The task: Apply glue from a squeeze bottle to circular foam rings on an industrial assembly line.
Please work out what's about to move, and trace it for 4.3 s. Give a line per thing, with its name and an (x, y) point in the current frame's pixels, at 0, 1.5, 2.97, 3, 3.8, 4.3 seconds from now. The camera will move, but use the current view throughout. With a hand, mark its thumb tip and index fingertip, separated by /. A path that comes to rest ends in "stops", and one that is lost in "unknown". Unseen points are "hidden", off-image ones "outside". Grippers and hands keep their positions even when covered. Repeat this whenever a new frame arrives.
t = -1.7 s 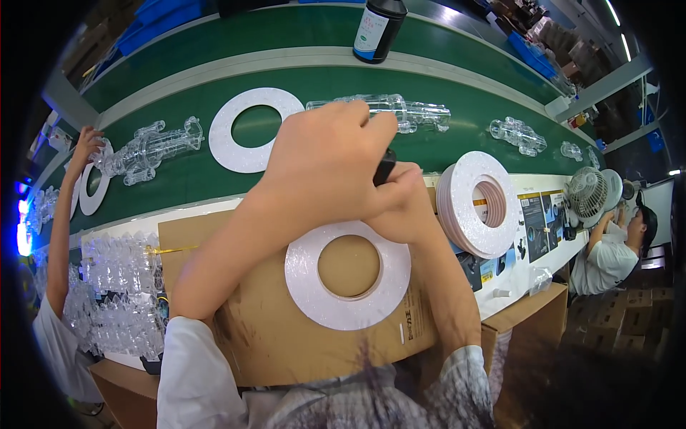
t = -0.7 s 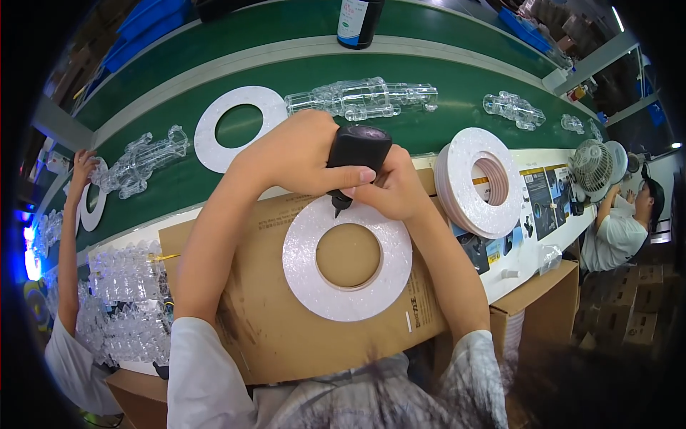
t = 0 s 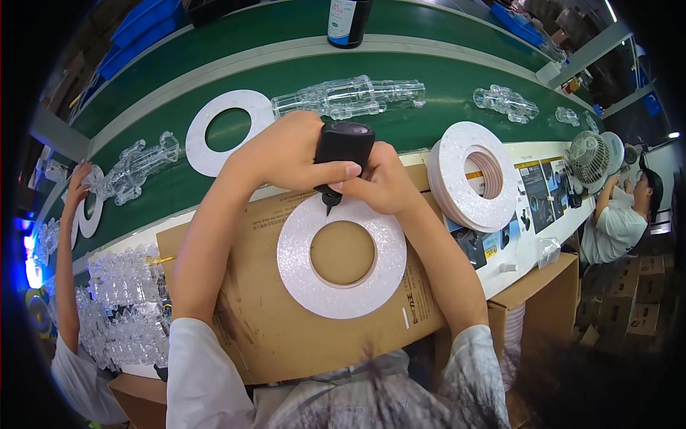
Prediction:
black glue squeeze bottle: (342, 156) (366, 133) (452, 274) (452, 274) (460, 278) (468, 284)
left hand: (351, 173)/(330, 175) (371, 152)/(356, 134) (366, 205)/(356, 180) (366, 208)/(357, 181) (354, 221)/(356, 182) (344, 230)/(356, 189)
right hand: (335, 184)/(332, 175) (356, 161)/(356, 146) (437, 271)/(443, 243) (437, 271)/(442, 243) (449, 285)/(455, 247) (457, 286)/(463, 252)

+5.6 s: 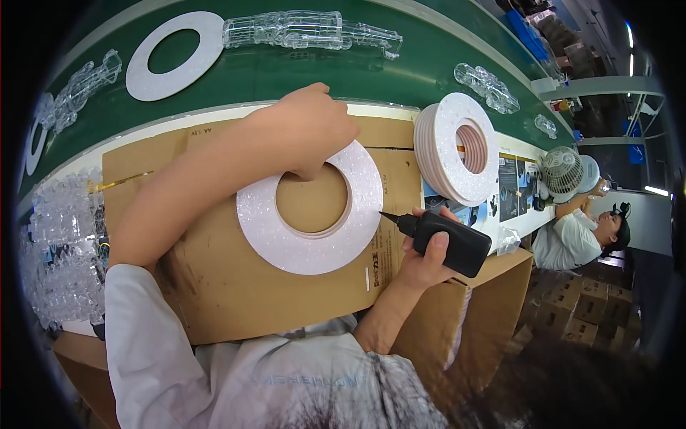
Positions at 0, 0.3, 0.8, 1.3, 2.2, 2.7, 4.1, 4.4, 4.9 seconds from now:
black glue squeeze bottle: (446, 240) (446, 239) (444, 238) (444, 238) (443, 235) (447, 237) (429, 232) stops
left hand: (292, 163)/(319, 138) (294, 163)/(321, 136) (298, 153)/(322, 136) (297, 156)/(322, 138) (304, 162)/(324, 138) (309, 168)/(322, 138) stops
right hand: (441, 235)/(445, 206) (441, 228)/(445, 207) (438, 226)/(444, 207) (438, 225)/(443, 206) (437, 221)/(443, 203) (442, 224)/(449, 204) (421, 226)/(427, 199) stops

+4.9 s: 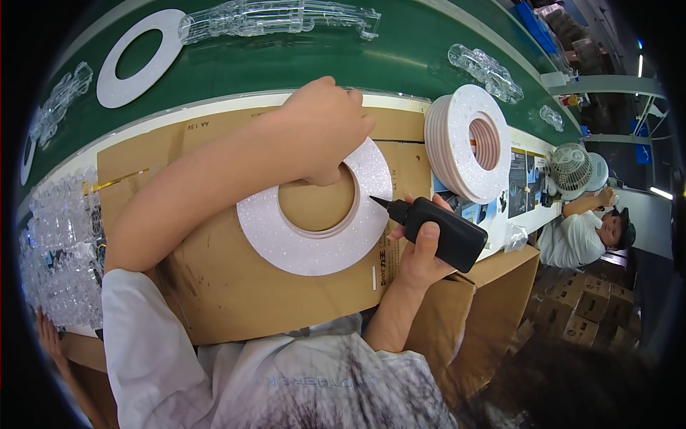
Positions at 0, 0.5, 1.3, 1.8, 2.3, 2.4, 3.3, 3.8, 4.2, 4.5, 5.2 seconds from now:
black glue squeeze bottle: (439, 232) (441, 231) (440, 231) (453, 233) (453, 227) (453, 225) (459, 224) (453, 219) (453, 240) (466, 216) (430, 153)
white glittery foam ring stack: (314, 199) (316, 199) (315, 199) (318, 195) (317, 193) (319, 190) (318, 196) (296, 203) (294, 207) (294, 208) (299, 203)
left hand: (319, 160)/(333, 130) (318, 159)/(334, 130) (315, 157)/(334, 130) (316, 152)/(336, 124) (313, 156)/(330, 123) (314, 152)/(330, 124) (312, 158)/(338, 133) (311, 162)/(340, 149) (319, 157)/(343, 148) (313, 157)/(337, 140) (303, 169)/(323, 137)
right hand: (429, 225)/(437, 195) (430, 225)/(440, 195) (429, 225)/(439, 194) (448, 230)/(452, 196) (454, 231)/(451, 191) (454, 235)/(448, 190) (482, 234)/(490, 197) (483, 235)/(483, 195) (476, 254)/(477, 216) (499, 243)/(489, 185) (487, 122)/(452, 136)

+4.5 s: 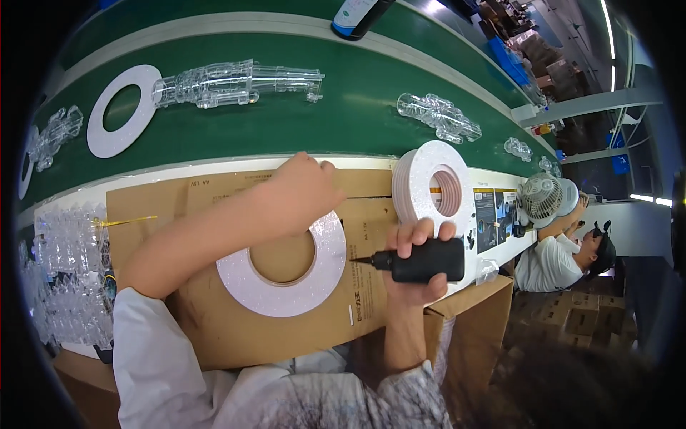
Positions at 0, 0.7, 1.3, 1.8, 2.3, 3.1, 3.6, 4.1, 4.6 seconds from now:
black glue squeeze bottle: (421, 261) (393, 209) (395, 216) (392, 215) (390, 215) (391, 216) (392, 216) (411, 222) hidden
left hand: (297, 212)/(317, 197) (288, 223)/(305, 195) (310, 202)/(313, 175) (309, 196)/(314, 171) (308, 196)/(313, 172) stops
right hand: (449, 281)/(442, 233) (443, 177)/(410, 194) (442, 188)/(413, 205) (443, 182)/(411, 201) (438, 181)/(408, 202) (438, 184)/(408, 204) (438, 183)/(409, 203) (466, 198)/(432, 209) unknown

